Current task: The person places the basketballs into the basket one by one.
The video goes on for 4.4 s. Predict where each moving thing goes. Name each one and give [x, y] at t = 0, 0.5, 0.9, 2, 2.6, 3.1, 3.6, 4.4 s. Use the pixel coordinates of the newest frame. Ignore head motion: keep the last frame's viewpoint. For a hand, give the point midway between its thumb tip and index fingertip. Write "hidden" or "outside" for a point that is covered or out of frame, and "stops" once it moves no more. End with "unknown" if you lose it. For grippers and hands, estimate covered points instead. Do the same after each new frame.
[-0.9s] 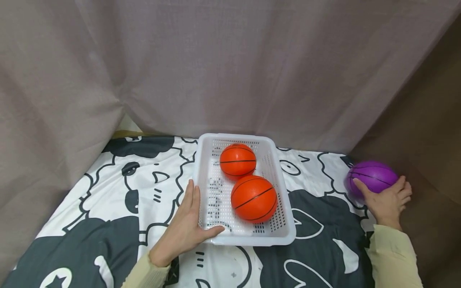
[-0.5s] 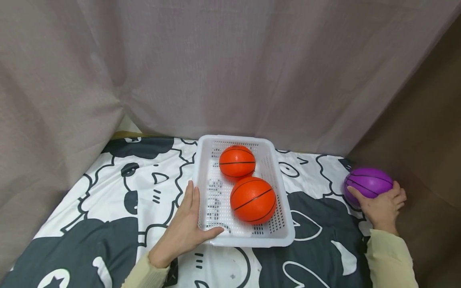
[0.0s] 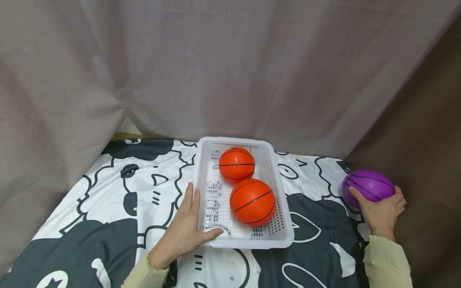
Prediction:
purple basketball: [368, 190] [368, 187] [366, 186] [360, 182] [335, 176] [313, 174] [292, 173] [259, 176]

